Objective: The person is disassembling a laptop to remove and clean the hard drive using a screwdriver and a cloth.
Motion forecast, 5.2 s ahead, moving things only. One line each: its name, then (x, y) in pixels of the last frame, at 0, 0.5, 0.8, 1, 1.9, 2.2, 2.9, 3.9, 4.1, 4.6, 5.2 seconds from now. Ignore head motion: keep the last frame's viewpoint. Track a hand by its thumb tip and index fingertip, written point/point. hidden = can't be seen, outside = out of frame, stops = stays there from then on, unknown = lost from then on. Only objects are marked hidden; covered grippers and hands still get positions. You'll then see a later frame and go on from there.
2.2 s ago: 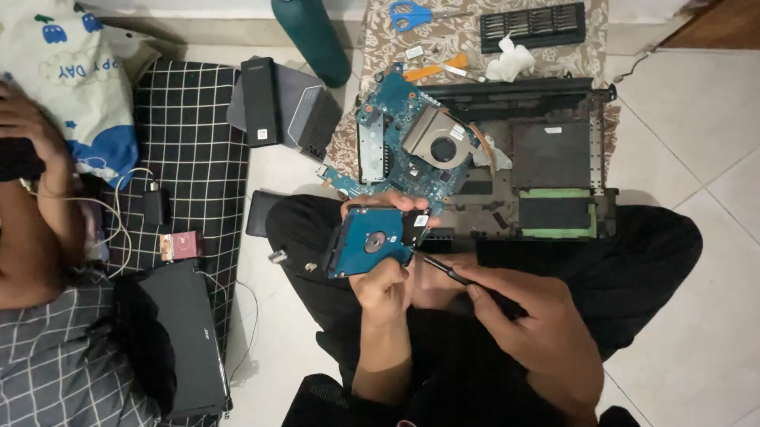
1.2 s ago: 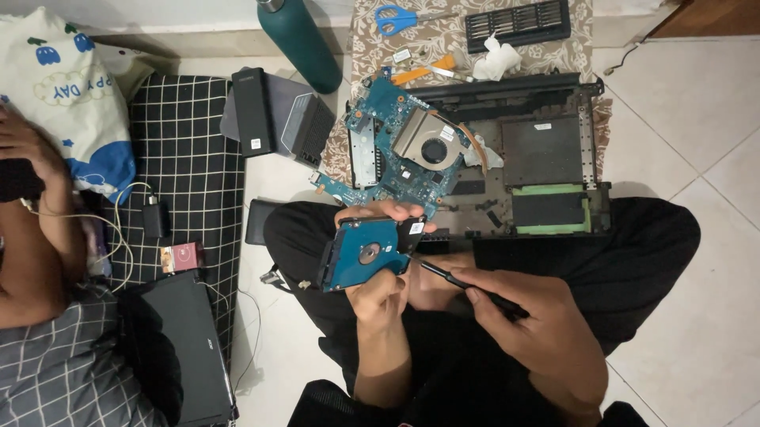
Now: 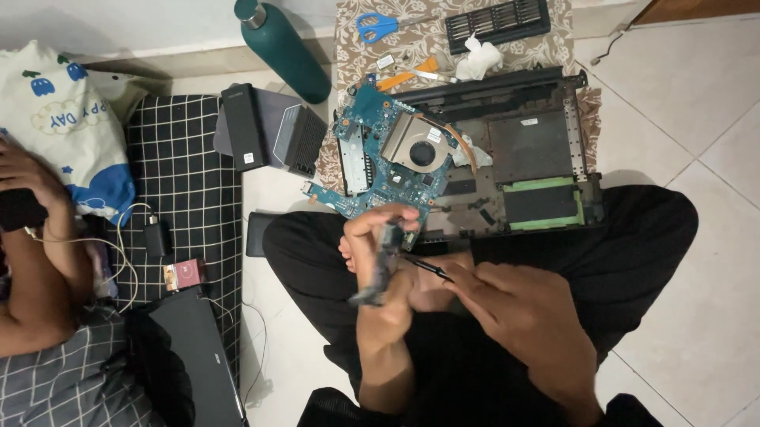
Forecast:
blue laptop hard drive: (382, 261) (381, 282) (383, 282) (375, 280) (356, 269) (355, 265) (389, 249) stops
black precision screwdriver: (454, 279) (461, 284) (457, 281) (448, 282) (448, 282) (456, 281) (430, 240) (444, 205) (443, 214) (446, 211) (455, 203)
left hand: (407, 282)/(390, 214) (407, 302)/(384, 235) (409, 303)/(389, 236) (403, 301)/(383, 228) (381, 288)/(354, 225) (377, 283)/(349, 220) (395, 251)/(386, 209) (396, 251)/(388, 220) stops
right hand: (459, 286)/(444, 260) (460, 290)/(452, 281) (458, 292)/(456, 277) (448, 294)/(449, 274) (444, 299)/(422, 262) (445, 293)/(450, 270) (435, 270)/(437, 262) (433, 205)/(452, 169) (436, 199)/(459, 165) (443, 199)/(459, 163) (462, 177)/(470, 144)

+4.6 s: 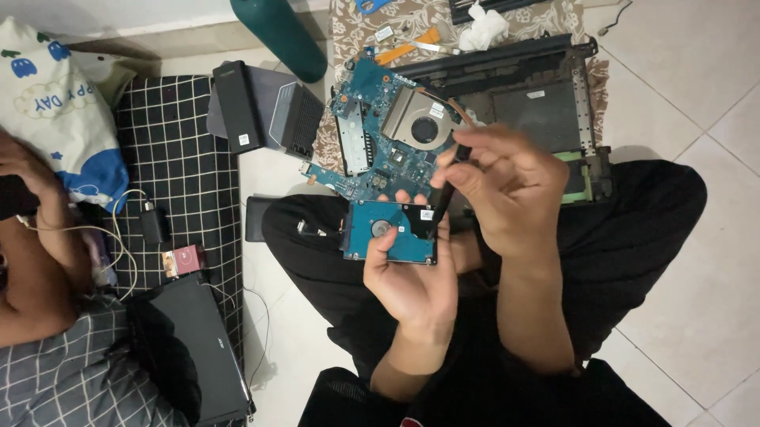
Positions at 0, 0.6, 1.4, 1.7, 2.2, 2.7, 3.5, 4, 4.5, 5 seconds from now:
black precision screwdriver: (448, 190) (457, 181) (459, 188) (460, 189) (468, 188) (466, 186) (474, 190) (476, 183) (495, 203) (515, 195)
right hand: (445, 178)/(461, 139) (465, 154)/(473, 118) (459, 169)/(466, 133) (466, 173)/(474, 132) (472, 166)/(484, 131) (473, 173)/(488, 125) (481, 183)/(503, 134) (482, 175)/(504, 112) (485, 186)/(467, 185) (535, 168)/(507, 186)

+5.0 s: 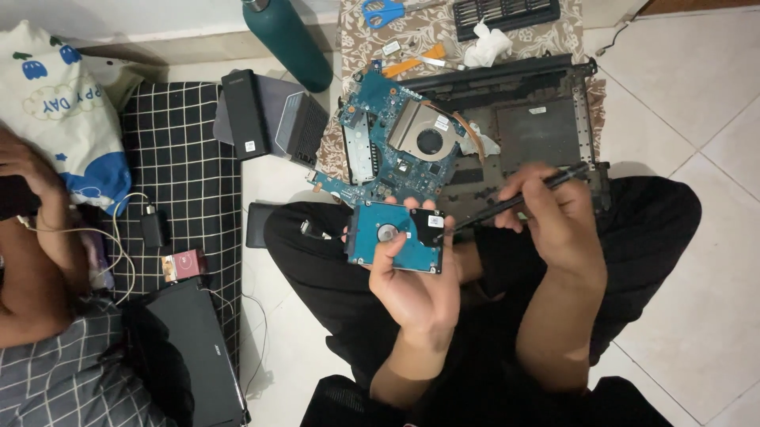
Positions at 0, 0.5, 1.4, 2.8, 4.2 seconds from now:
blue laptop hard drive: (397, 237) (401, 240) (414, 245) (419, 242) (388, 237)
black precision screwdriver: (513, 203) (551, 211) (571, 211) (627, 215) (606, 159)
left hand: (401, 236)/(388, 195) (401, 239)/(404, 199) (416, 250)/(432, 203) (421, 247)/(440, 206) (404, 226)/(414, 198)
right hand: (533, 177)/(505, 194) (566, 205)/(544, 205) (596, 204)/(574, 205) (692, 200)/(634, 211) (571, 161)/(570, 156)

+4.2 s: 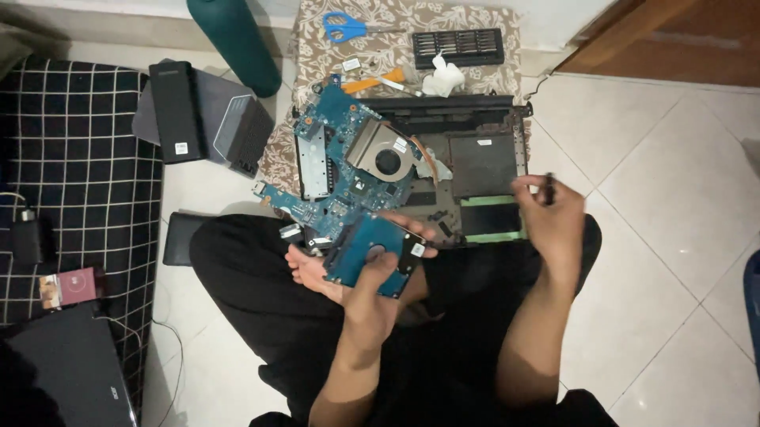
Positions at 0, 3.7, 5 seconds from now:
blue laptop hard drive: (375, 255) (382, 245) (406, 258)
black precision screwdriver: (549, 190) hidden (545, 296)
left hand: (397, 245)/(399, 216) (393, 280)/(378, 199) (421, 302)/(418, 216)
right hand: (519, 189)/(519, 185) (660, 390)/(660, 418) (648, 288)/(553, 321)

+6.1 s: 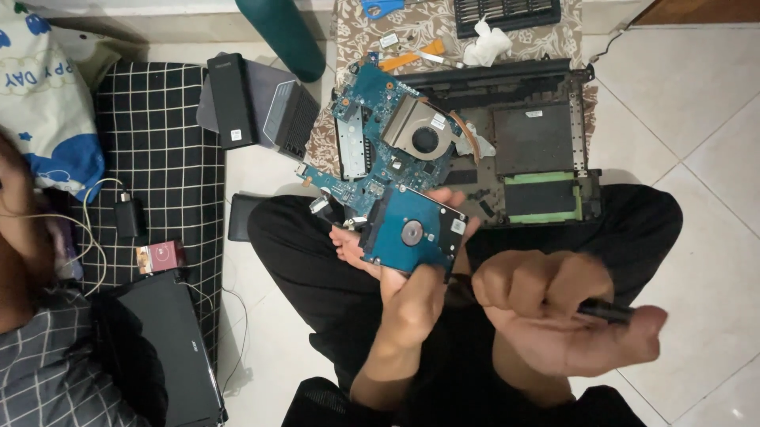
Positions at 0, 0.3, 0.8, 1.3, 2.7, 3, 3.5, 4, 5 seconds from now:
blue laptop hard drive: (414, 232) (414, 235) (416, 238) (442, 235) (421, 231) (414, 232) (415, 233) (418, 233) (445, 235)
black precision screwdriver: (552, 299) (560, 270) (568, 300) hidden (531, 244) (517, 247) (523, 249) (519, 251) (530, 257)
left hand: (439, 273)/(430, 195) (444, 258)/(427, 195) (448, 275)/(424, 197) (458, 284)/(388, 207) (444, 269)/(387, 192) (434, 267)/(415, 189) (437, 273)/(409, 187) (438, 271)/(378, 187) (456, 278)/(471, 205)
right hand: (660, 316)/(561, 319) (647, 276)/(569, 276) (696, 354)/(567, 323) (630, 280)/(564, 290) (570, 255)/(588, 218) (560, 239)/(579, 212) (548, 258)/(597, 221) (548, 250)/(584, 216) (553, 281)/(589, 234)

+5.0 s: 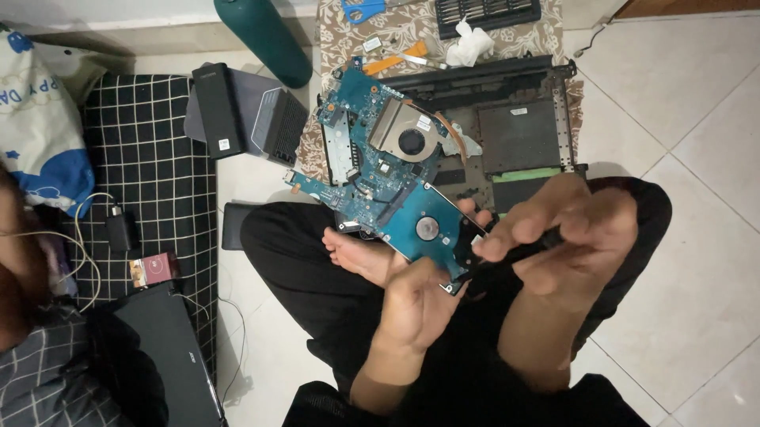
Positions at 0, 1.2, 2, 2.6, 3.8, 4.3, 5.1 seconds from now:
blue laptop hard drive: (432, 234) (450, 233) (463, 245) (462, 242) (468, 245) (468, 245) (390, 229)
black precision screwdriver: (513, 254) (475, 276) (486, 255) (492, 250) (498, 224) (505, 223) (638, 167)
left hand: (445, 277)/(457, 202) (449, 268)/(466, 217) (453, 288)/(480, 226) (453, 284)/(479, 222) (456, 286)/(480, 224) (454, 285)/(485, 220) (391, 251)/(407, 189)
right hand: (537, 277)/(570, 228) (473, 299)/(498, 246) (500, 240)/(509, 201) (484, 251)/(522, 202) (500, 217)/(522, 150) (511, 216)/(539, 147) (680, 166)/(710, 160)

